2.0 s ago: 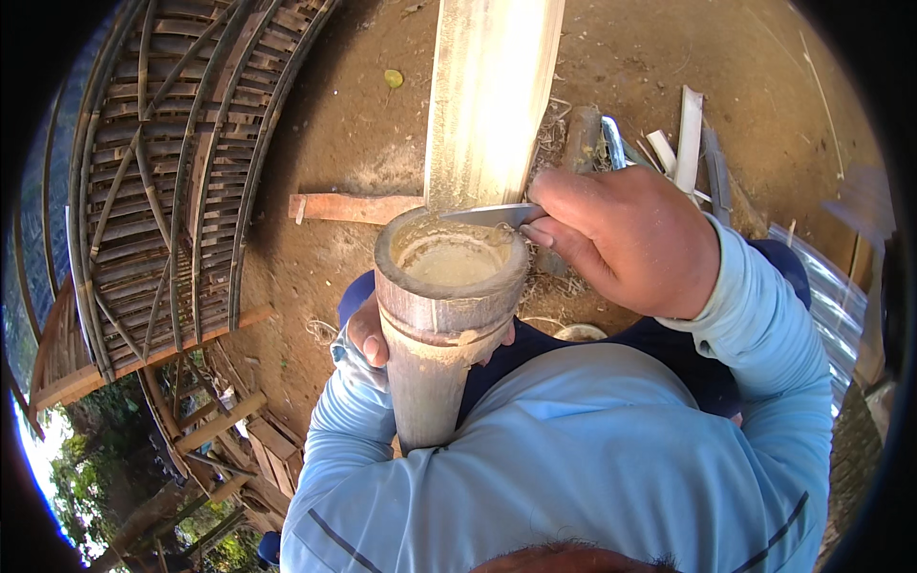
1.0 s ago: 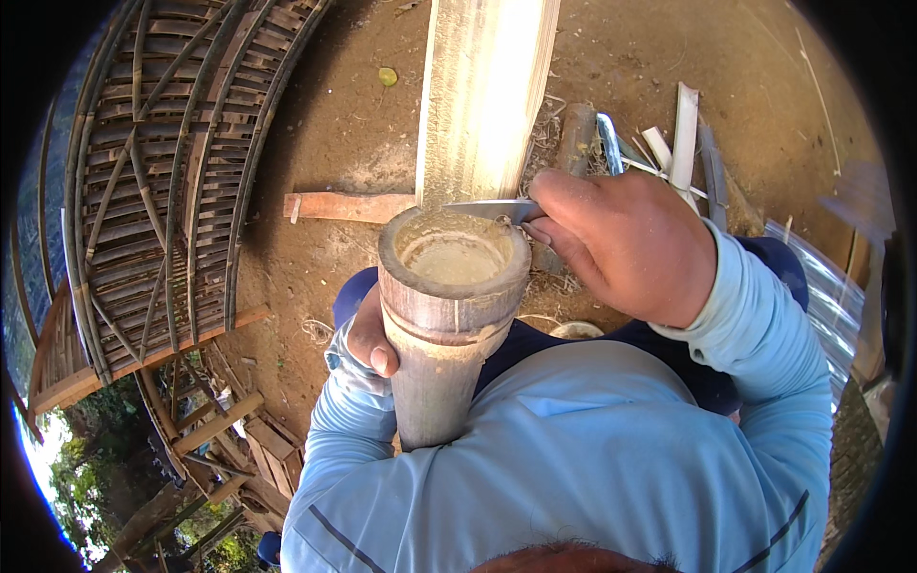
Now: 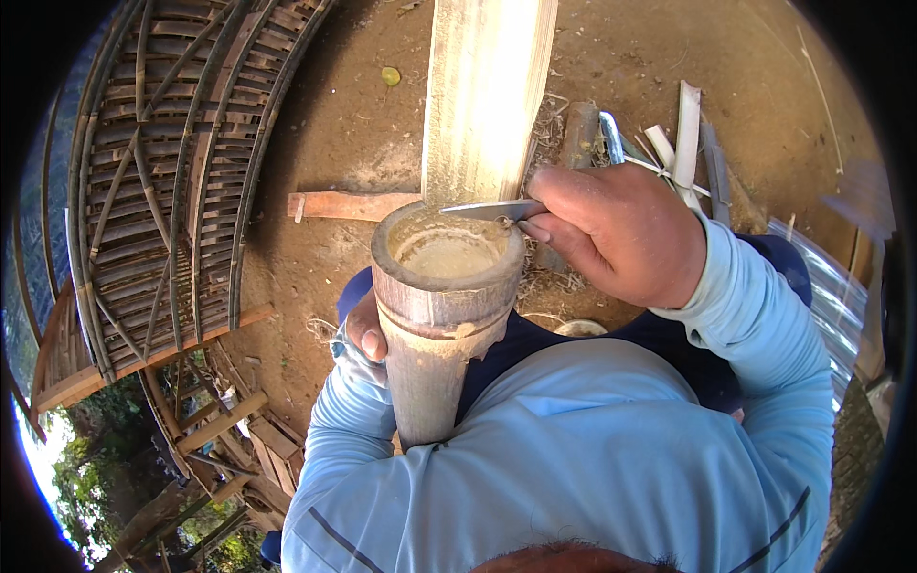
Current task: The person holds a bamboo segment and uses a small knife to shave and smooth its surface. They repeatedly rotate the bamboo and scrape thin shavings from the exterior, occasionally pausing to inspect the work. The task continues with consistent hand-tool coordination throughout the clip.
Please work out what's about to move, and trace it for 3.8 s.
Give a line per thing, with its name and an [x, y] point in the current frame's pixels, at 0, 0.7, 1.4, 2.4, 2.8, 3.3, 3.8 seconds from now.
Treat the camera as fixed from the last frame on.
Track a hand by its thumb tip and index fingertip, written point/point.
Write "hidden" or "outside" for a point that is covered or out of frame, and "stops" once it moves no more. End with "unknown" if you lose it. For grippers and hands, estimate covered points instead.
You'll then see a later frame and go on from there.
carved bamboo segment: [447, 272] [428, 266] [413, 265] [469, 264] [478, 261] [483, 265] [490, 270]
small carving knife: [516, 211] [549, 138] [523, 130] [577, 194] [578, 205] [621, 163] [602, 243]
left hand: [366, 350]/[476, 248] [331, 338]/[463, 226] [308, 295]/[469, 231] [382, 358]/[487, 236] [387, 360]/[491, 232] [396, 364]/[490, 225] [402, 380]/[493, 255]
right hand: [538, 229]/[551, 212] [565, 157]/[579, 164] [547, 149]/[554, 152] [575, 213]/[523, 182] [566, 219]/[543, 206] [568, 222]/[560, 205] [614, 268]/[604, 227]

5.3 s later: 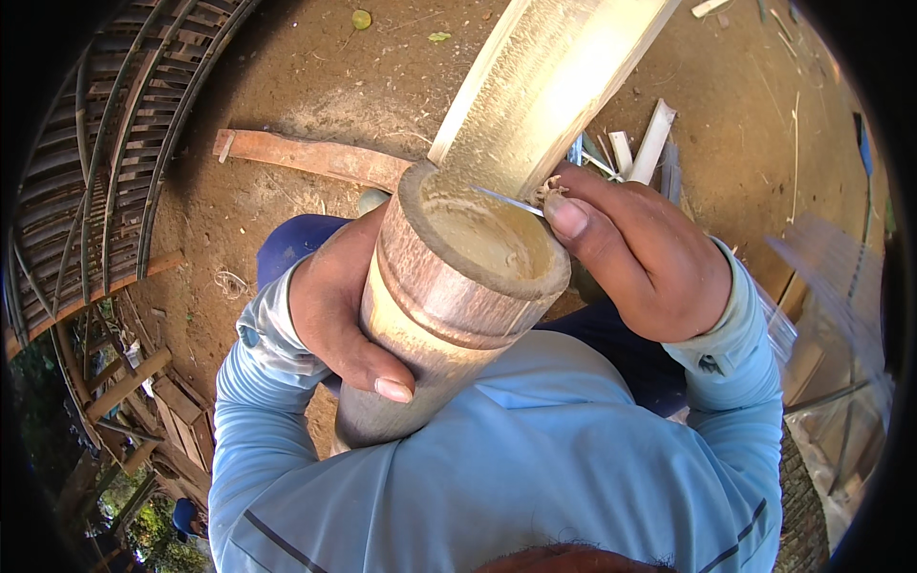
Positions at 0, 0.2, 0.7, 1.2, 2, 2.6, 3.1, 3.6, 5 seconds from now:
small carving knife: [527, 208] [524, 206] [623, 163] [618, 154] [532, 224] [506, 206] [592, 146] [662, 145] [532, 220]
left hand: [382, 425]/[483, 223] [385, 422]/[480, 220] [357, 416]/[481, 232] [353, 422]/[480, 229] [351, 431]/[468, 232] [369, 418]/[485, 239] [367, 425]/[478, 227] [346, 427]/[463, 233] [376, 412]/[468, 215]
right hand: [558, 232]/[549, 185] [553, 230]/[542, 187] [633, 192]/[570, 186] [535, 195]/[551, 209] [565, 235]/[575, 243] [536, 220]/[552, 236] [520, 203]/[542, 197] [587, 184]/[597, 189] [570, 224]/[559, 217]

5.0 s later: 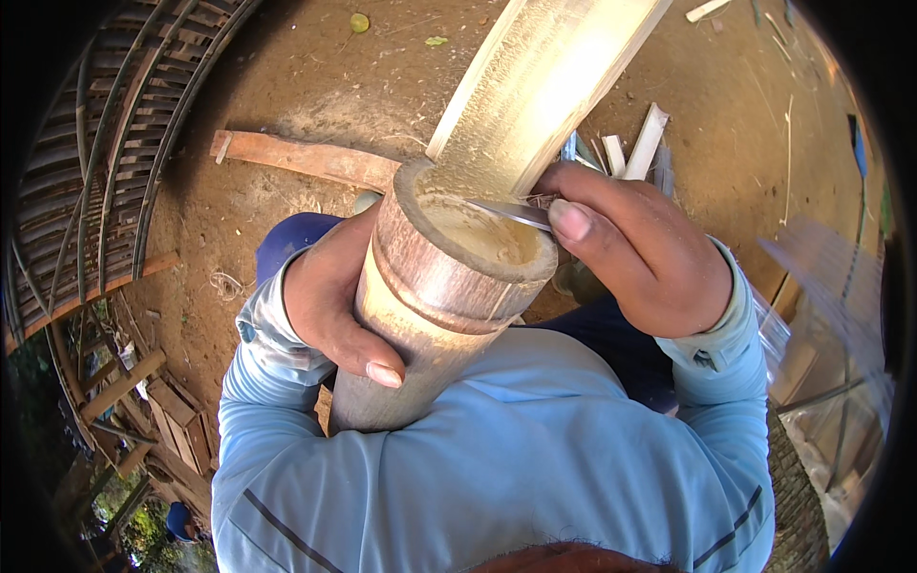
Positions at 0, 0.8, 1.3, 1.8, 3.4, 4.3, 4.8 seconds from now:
carved bamboo segment: [464, 258] [451, 262] [447, 258] [436, 249] [362, 278] [398, 292] [403, 302]
small carving knife: [527, 216] [613, 127] [586, 195] [631, 142] [554, 178] [570, 185] [562, 205]
left hand: [376, 403]/[465, 214] [375, 400]/[449, 208] [372, 389]/[454, 210] [354, 379]/[447, 208] [382, 323]/[325, 115] [440, 352]/[332, 194] [443, 361]/[335, 206]
right hand: [564, 219]/[554, 215] [570, 153]/[559, 191] [524, 197]/[505, 180] [571, 156]/[571, 174] [525, 223]/[513, 174] [589, 216]/[598, 189] [584, 232]/[587, 213]

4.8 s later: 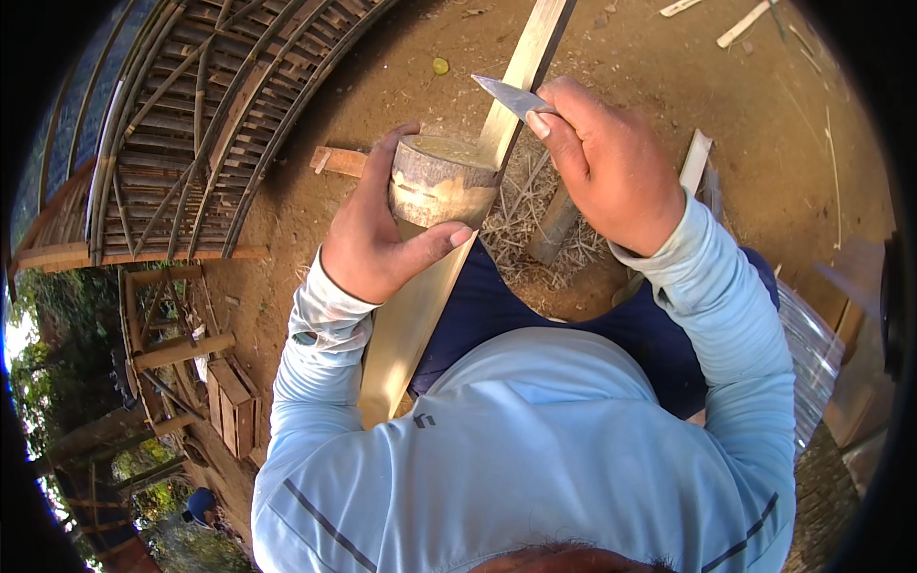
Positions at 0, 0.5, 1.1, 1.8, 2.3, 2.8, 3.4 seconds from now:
small carving knife: [526, 105] [524, 114] [509, 130] [507, 136] [504, 130] [499, 146] [507, 131]
right hand: [540, 115]/[548, 113] [538, 124]/[546, 119] [530, 140]/[538, 134] [522, 152]/[530, 142] [529, 141]/[538, 137] [523, 158]/[528, 145] [526, 151]/[531, 148]

